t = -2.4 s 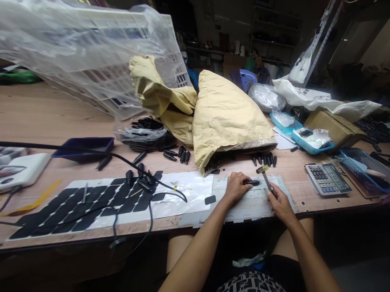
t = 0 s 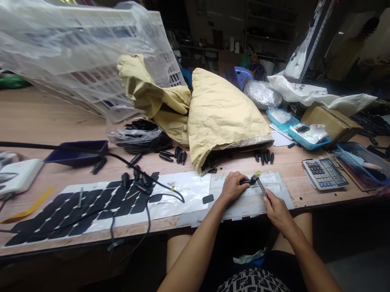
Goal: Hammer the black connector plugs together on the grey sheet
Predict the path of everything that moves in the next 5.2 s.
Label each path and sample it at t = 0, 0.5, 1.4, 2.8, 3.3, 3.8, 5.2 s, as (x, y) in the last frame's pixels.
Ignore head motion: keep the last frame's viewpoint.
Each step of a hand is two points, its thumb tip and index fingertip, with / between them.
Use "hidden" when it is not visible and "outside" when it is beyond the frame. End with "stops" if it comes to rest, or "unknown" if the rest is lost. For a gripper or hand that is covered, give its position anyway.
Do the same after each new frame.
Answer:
small hammer with yellow tip: (263, 188) (266, 181) (280, 185) (274, 180) (264, 186) (259, 187) (276, 184)
black connector plug: (257, 157) (257, 157) hidden (252, 177) (249, 178) (246, 175) hidden
left hand: (248, 183)/(249, 180) (248, 183)/(249, 180) (251, 248)/(252, 237) (250, 180)/(250, 177) (250, 180)/(250, 177) (250, 180)/(250, 177) (267, 256)/(269, 250)
right hand: (264, 197)/(260, 188) (266, 189)/(264, 181) (276, 182)/(276, 176) (270, 186)/(271, 177) (264, 195)/(262, 185) (258, 196)/(256, 186) (273, 184)/(272, 178)

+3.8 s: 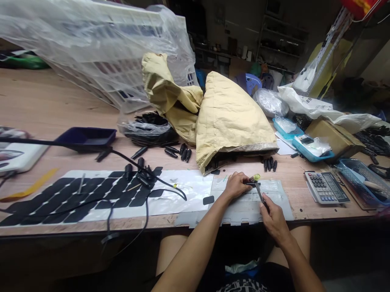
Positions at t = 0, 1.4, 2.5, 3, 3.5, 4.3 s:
small hammer with yellow tip: (261, 195) (277, 194) (276, 190) (269, 195) (263, 195) (272, 189)
black connector plug: (269, 165) (269, 165) (252, 184) (252, 184) (251, 183) (259, 250)
left hand: (251, 187)/(251, 184) (264, 269)/(266, 263) (254, 187)/(253, 184) (252, 186)/(253, 183) (253, 186)/(253, 183) (258, 255)/(260, 249)
right hand: (260, 204)/(258, 193) (275, 193)/(273, 187) (273, 194)/(270, 190) (269, 202)/(268, 189) (262, 204)/(262, 191) (270, 191)/(270, 183)

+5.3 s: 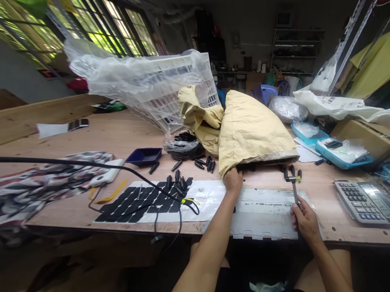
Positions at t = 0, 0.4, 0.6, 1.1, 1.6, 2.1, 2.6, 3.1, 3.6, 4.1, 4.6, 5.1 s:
small hammer with yellow tip: (296, 199) (296, 199) (295, 200) (291, 208) (287, 208) (290, 200) (295, 201) (300, 202) (308, 203) (306, 204) (293, 202) (282, 202)
black connector plug: hidden (253, 193) (269, 201) (270, 196) (270, 196) (270, 196) (283, 275) hidden hidden hidden hidden hidden
black connector plug: (286, 174) (286, 174) (286, 174) (286, 174) (286, 174) (286, 174) (286, 174) (286, 174) (285, 172) (273, 191) (271, 190) (268, 190)
left hand: (239, 172)/(237, 172) (251, 194)/(251, 189) (268, 204)/(269, 201) (271, 199)/(269, 197) (271, 199)/(270, 196) (271, 199)/(269, 196) (285, 281)/(283, 275) outside/(284, 290) (289, 175)/(284, 176) (268, 193)/(268, 191) stops
right hand: (292, 203)/(293, 195) (291, 203)/(293, 195) (293, 203)/(293, 195) (290, 215)/(288, 204) (287, 217)/(284, 205) (289, 207)/(287, 200) (293, 205)/(290, 199) (298, 205)/(297, 198) (305, 203)/(304, 199) (303, 204)/(302, 200) (291, 208)/(290, 199) (284, 210)/(281, 201)

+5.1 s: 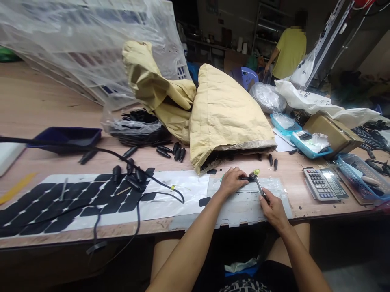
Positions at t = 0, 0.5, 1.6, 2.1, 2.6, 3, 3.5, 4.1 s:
small hammer with yellow tip: (260, 189) (263, 186) (283, 187) (284, 189) (275, 187) (265, 189) (259, 189) (276, 188)
black connector plug: (275, 164) (275, 164) (275, 164) (275, 164) (250, 179) (250, 178) (247, 178) (256, 199)
left hand: (248, 181)/(248, 178) (248, 181)/(247, 179) (271, 210)/(270, 211) (275, 166)/(273, 165) (251, 180)/(250, 178) (251, 181)/(250, 177) (251, 181)/(250, 178) (256, 204)/(255, 201)
right hand: (262, 196)/(259, 188) (261, 193)/(260, 184) (281, 190)/(280, 183) (282, 189)/(281, 183) (273, 189)/(271, 184) (265, 198)/(263, 188) (259, 196)/(256, 188) (274, 187)/(272, 184)

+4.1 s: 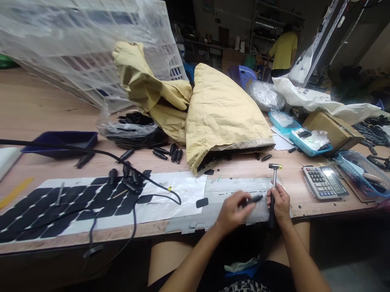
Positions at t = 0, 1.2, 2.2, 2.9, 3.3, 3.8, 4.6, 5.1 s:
small hammer with yellow tip: (274, 187) (279, 187) (261, 188) (254, 187) (270, 190) stops
black connector plug: (266, 157) (269, 157) (245, 176) (243, 176) (246, 181) hidden hidden hidden
left hand: (252, 205)/(252, 202) (271, 161)/(268, 161) (247, 179)/(247, 175) (247, 179)/(247, 176) (247, 185)/(246, 182) (234, 262)/(239, 244) (260, 158)/(256, 160) (246, 195)/(243, 188)
right hand: (271, 187)/(270, 183) (276, 189)/(276, 183) (261, 195)/(258, 189) (254, 193)/(251, 190) (269, 187)/(266, 182) stops

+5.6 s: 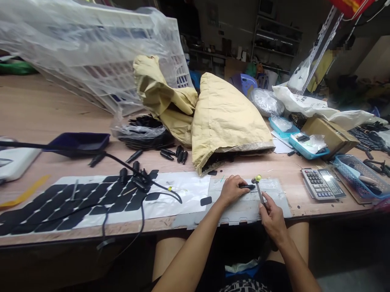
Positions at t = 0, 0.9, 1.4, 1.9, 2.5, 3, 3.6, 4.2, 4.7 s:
small hammer with yellow tip: (261, 195) (264, 186) (265, 187) (264, 187) (265, 187) (265, 188) (260, 192) (255, 194) (267, 189)
black connector plug: (247, 187) (247, 187) (257, 224) hidden hidden hidden hidden hidden hidden
black connector plug: hidden hidden hidden hidden hidden (247, 185) (246, 184) (244, 184) (261, 240)
left hand: (249, 189)/(248, 187) (249, 190)/(247, 188) (261, 229)/(260, 224) (248, 269)/(251, 247) (220, 159)/(218, 157) (245, 187)/(247, 184) (247, 187)/(246, 184) (246, 187)/(246, 185) (256, 240)/(257, 235)
right hand: (261, 205)/(261, 194) (261, 193)/(261, 186) (261, 193)/(261, 186) (260, 193)/(261, 186) (261, 193)/(261, 186) (262, 192)/(261, 187) (259, 202)/(257, 192) (255, 202)/(252, 194) (265, 193)/(263, 188)

